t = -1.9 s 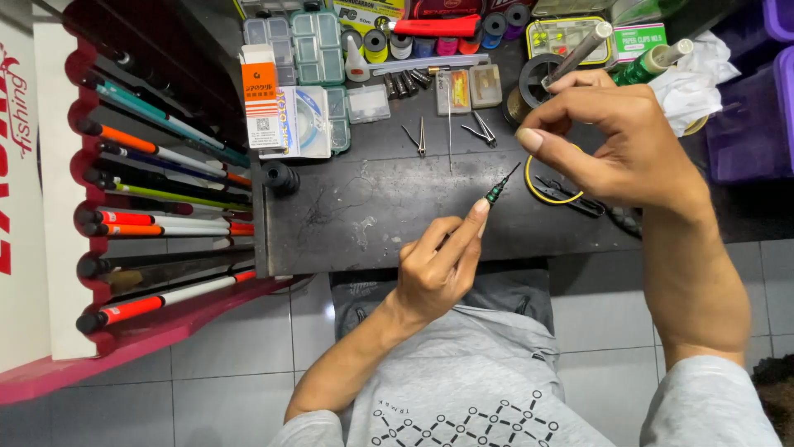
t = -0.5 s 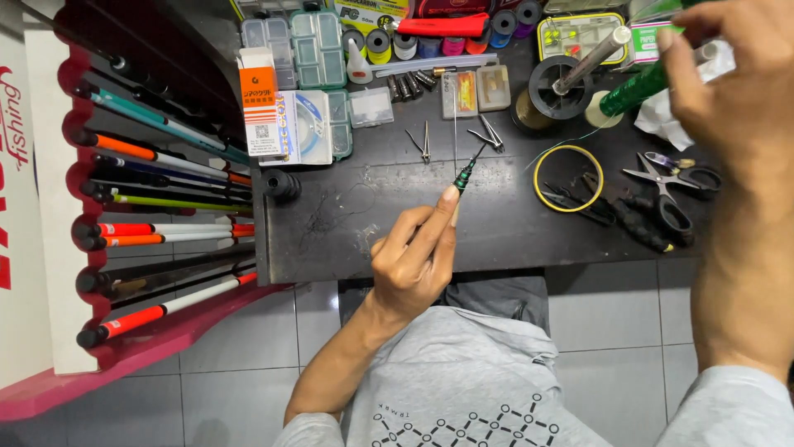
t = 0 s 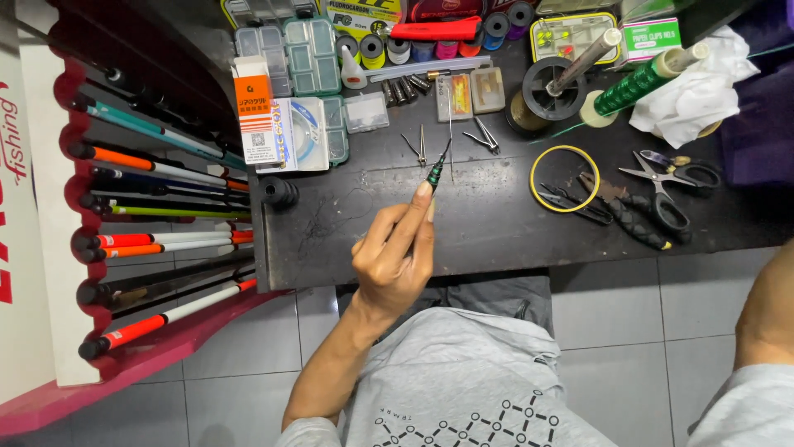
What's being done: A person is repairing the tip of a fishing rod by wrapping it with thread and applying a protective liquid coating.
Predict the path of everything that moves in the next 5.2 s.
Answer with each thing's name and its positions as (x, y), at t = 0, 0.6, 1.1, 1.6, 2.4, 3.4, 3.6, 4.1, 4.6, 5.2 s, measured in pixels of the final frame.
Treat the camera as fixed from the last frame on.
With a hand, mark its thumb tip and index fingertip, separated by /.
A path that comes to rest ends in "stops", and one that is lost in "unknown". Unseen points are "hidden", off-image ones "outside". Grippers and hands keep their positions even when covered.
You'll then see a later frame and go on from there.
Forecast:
black telescopic fishing rod with green bands: (433, 179) (412, 182) (478, 205) (461, 198) (460, 196) (444, 199) (447, 207) (446, 211) (449, 209) (455, 209)
length of thin green thread: hidden hidden hidden (476, 217) (498, 232) (519, 234) (523, 229) (533, 224) stops
left hand: (425, 205)/(430, 189) (413, 211)/(402, 191) (466, 236)/(463, 214) (450, 231)/(452, 209) (453, 226)/(447, 208) (437, 229)/(429, 215) (440, 240)/(430, 220) (436, 250)/(431, 215) (454, 252)/(427, 238) (454, 250)/(435, 239)

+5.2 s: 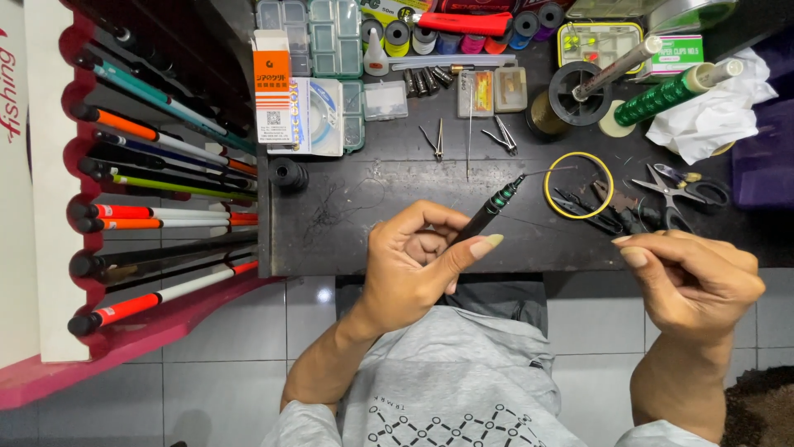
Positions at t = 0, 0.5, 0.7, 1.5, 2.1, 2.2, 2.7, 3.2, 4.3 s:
black telescopic fishing rod with green bands: (493, 206) (490, 206) (490, 205) (499, 213) (503, 221) (504, 221) (509, 229) (516, 233) (512, 225)
length of thin green thread: (556, 225) (554, 224) (552, 223) (555, 229) (555, 234) (555, 235) (557, 239) (559, 241) (551, 238)
left hand: (489, 248)/(469, 235) (480, 247)/(469, 240) (477, 245)/(467, 238) (474, 245)/(489, 241) (487, 257)/(483, 253) (488, 259)/(485, 252) (494, 265)/(484, 261) (506, 275)/(485, 262) (509, 267)/(476, 251)
right hand: (629, 242)/(629, 241) (622, 240)/(622, 240) (622, 242)/(623, 243) (620, 245)/(620, 245) (617, 248)/(616, 250) (617, 250)/(616, 251) (613, 255)/(614, 252) (611, 255)/(610, 252) (598, 257)/(598, 252)

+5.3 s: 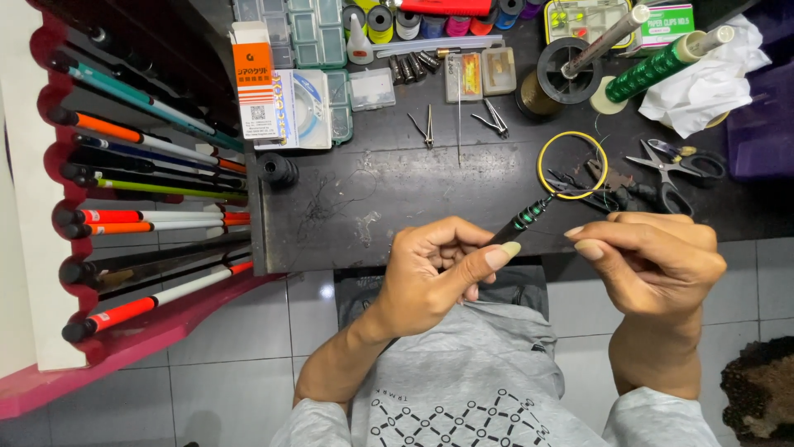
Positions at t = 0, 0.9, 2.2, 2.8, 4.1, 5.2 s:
black telescopic fishing rod with green bands: (519, 223) (522, 219) (459, 209) (450, 208) (489, 175) (474, 177)
length of thin green thread: (546, 228) (541, 226) (450, 198) (476, 209) (500, 176) (474, 198)
left hand: (506, 258)/(499, 255) (509, 248)/(503, 221) (449, 236)/(453, 216) (442, 234)/(445, 216) (467, 197)/(482, 182) (458, 202)/(474, 183)
right hand: (581, 238)/(581, 234) (569, 234)/(569, 231) (507, 248)/(450, 189) (527, 217)/(495, 209) (553, 171)/(524, 101) (505, 203)/(466, 225)

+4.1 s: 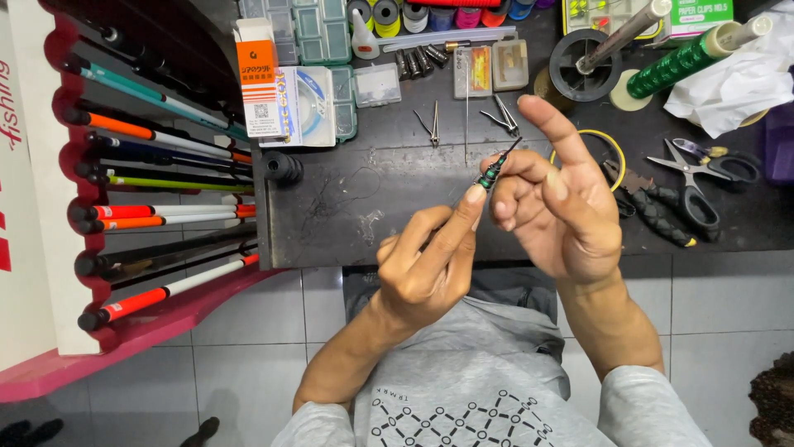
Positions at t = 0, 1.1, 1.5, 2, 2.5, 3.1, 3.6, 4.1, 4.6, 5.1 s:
black telescopic fishing rod with green bands: (485, 184) (467, 187) (472, 190) (472, 192) (478, 199) (471, 205) (469, 216) (473, 219) (476, 228) (477, 228)
length of thin green thread: (499, 184) (471, 206) (494, 183) (491, 187) (496, 204) (503, 198) (487, 211) (491, 207) (475, 199) (475, 195)
left hand: (463, 205)/(476, 192) (451, 212)/(465, 195) (455, 215)/(466, 198) (454, 217)/(467, 201) (464, 227)/(470, 208) (461, 239)/(457, 213) (461, 254)/(450, 216) (465, 263)/(444, 201) (458, 259)/(468, 247) (474, 267)/(457, 246)
right hand: (552, 183)/(529, 103) (502, 213)/(463, 233) (514, 190)/(468, 169) (512, 186)/(505, 179) (515, 216)/(528, 131) (544, 222)/(529, 179) (518, 233)/(494, 207) (520, 230)/(494, 199) (521, 234)/(495, 203) (509, 233)/(483, 165)

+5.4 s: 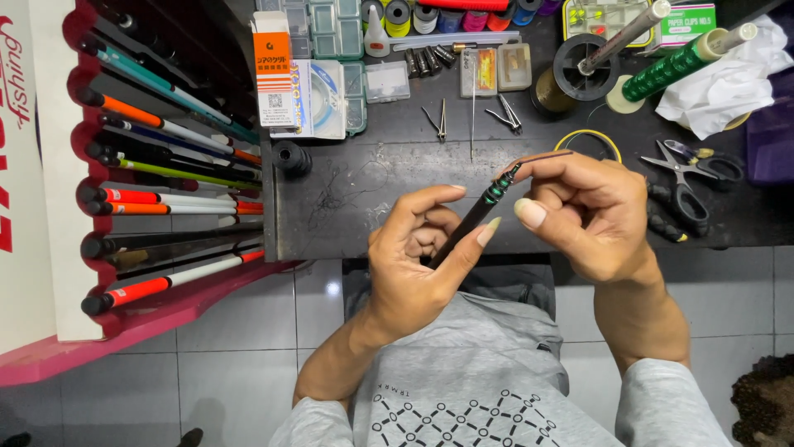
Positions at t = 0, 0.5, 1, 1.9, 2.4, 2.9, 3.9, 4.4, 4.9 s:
length of thin green thread: (504, 183) (488, 195) (475, 170) (479, 172) (481, 177) (480, 173) (490, 195) (474, 180) (474, 190)
left hand: (488, 233)/(460, 194) (481, 224)/(472, 193) (482, 231)/(464, 176) (488, 234)/(458, 224) (491, 244)/(471, 236) (489, 240)/(473, 212) (473, 221)/(459, 185) (474, 224)/(453, 182) (468, 221)/(445, 188)
right hand: (521, 206)/(513, 180) (510, 218)/(486, 198) (515, 226)/(490, 161) (524, 219)/(486, 158) (519, 219)/(483, 153) (515, 215)/(480, 151) (512, 216)/(496, 196) (493, 219)/(486, 172) (483, 200)/(482, 182)

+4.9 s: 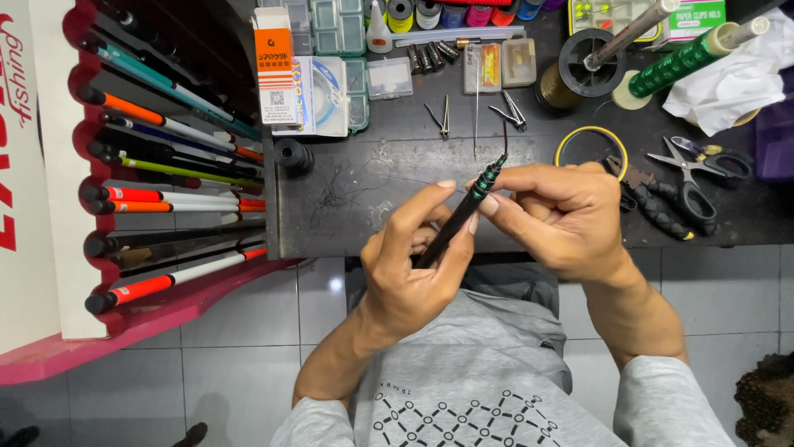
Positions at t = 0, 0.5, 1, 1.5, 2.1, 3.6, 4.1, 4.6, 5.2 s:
black telescopic fishing rod with green bands: (479, 191) (482, 178) (488, 182) (486, 187) (484, 183) (501, 209) (503, 208) (510, 207) (515, 207)
length of thin green thread: (475, 190) (489, 185) (504, 163) (501, 173) (496, 207) (495, 181) (502, 178) (500, 169) (502, 167)
left hand: (469, 221)/(446, 188) (463, 205)/(471, 188) (467, 209)/(477, 192) (473, 215)/(475, 195) (468, 209)/(474, 192) (487, 243)/(488, 230) (498, 248)/(482, 233) (498, 239)/(483, 209) (498, 239)/(497, 207)
right hand: (484, 199)/(484, 181) (489, 189)/(495, 188) (523, 153)/(531, 139) (514, 155)/(526, 123) (520, 217)/(519, 223) (538, 214)/(520, 189) (538, 213)/(529, 188) (539, 211)/(517, 165) (543, 210)/(521, 163)

